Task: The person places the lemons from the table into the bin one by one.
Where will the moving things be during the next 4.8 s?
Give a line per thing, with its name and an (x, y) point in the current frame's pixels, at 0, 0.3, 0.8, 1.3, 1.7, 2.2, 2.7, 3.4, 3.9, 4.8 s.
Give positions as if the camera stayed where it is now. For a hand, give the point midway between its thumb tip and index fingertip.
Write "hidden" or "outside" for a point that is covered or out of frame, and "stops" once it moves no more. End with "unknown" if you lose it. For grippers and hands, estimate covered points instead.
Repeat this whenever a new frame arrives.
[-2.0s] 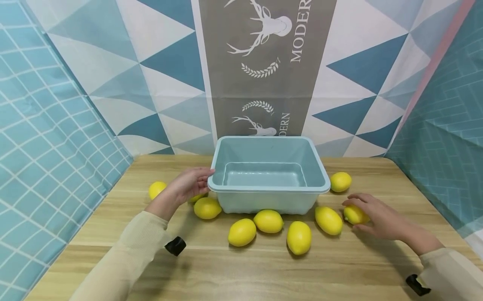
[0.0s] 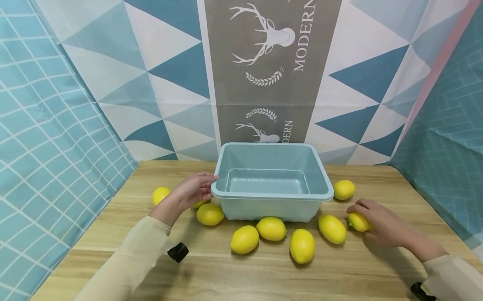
yellow lemon: (361, 222) (360, 219) (363, 216) (362, 211) (364, 204) (366, 197) (364, 191) (356, 184) (355, 178) (332, 167)
right hand: (356, 225) (352, 222) (356, 220) (354, 215) (358, 209) (361, 203) (357, 197) (350, 190) (347, 183) (324, 172)

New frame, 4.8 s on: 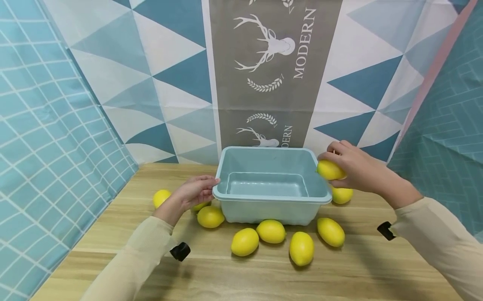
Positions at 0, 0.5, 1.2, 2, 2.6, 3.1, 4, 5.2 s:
yellow lemon: (331, 170) (322, 165) (308, 171) (297, 172) (289, 165) (287, 161) stops
right hand: (323, 174) (314, 169) (302, 174) (292, 176) (284, 170) (280, 167) stops

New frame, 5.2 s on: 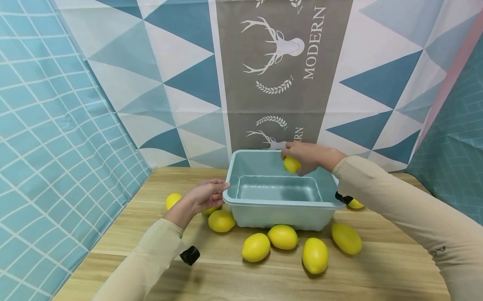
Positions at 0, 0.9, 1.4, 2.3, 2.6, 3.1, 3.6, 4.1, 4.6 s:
yellow lemon: (293, 164) (306, 205) stops
right hand: (288, 168) (293, 167) (301, 167) (317, 169) (325, 167) (338, 166) (346, 170) (348, 181) (349, 187)

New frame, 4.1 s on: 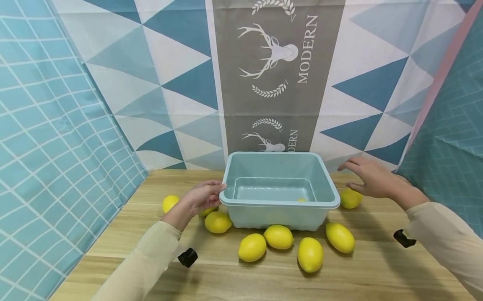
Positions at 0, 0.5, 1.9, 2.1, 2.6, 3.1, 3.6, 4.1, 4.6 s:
right hand: (341, 181) (342, 187) (344, 201) (343, 202) (342, 202) (342, 203) (341, 204) (344, 206) (348, 204)

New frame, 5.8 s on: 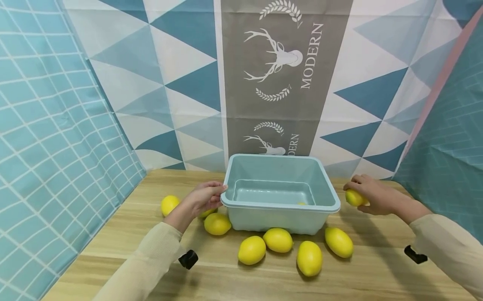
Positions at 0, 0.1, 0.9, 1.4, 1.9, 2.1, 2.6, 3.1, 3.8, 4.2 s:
yellow lemon: (356, 197) (355, 197) (350, 186) (349, 180) (346, 175) (345, 173) (338, 172) (329, 174) (319, 171) (311, 169)
right hand: (350, 203) (350, 203) (345, 190) (343, 184) (340, 179) (339, 178) (331, 178) (322, 178) (313, 176) (305, 173)

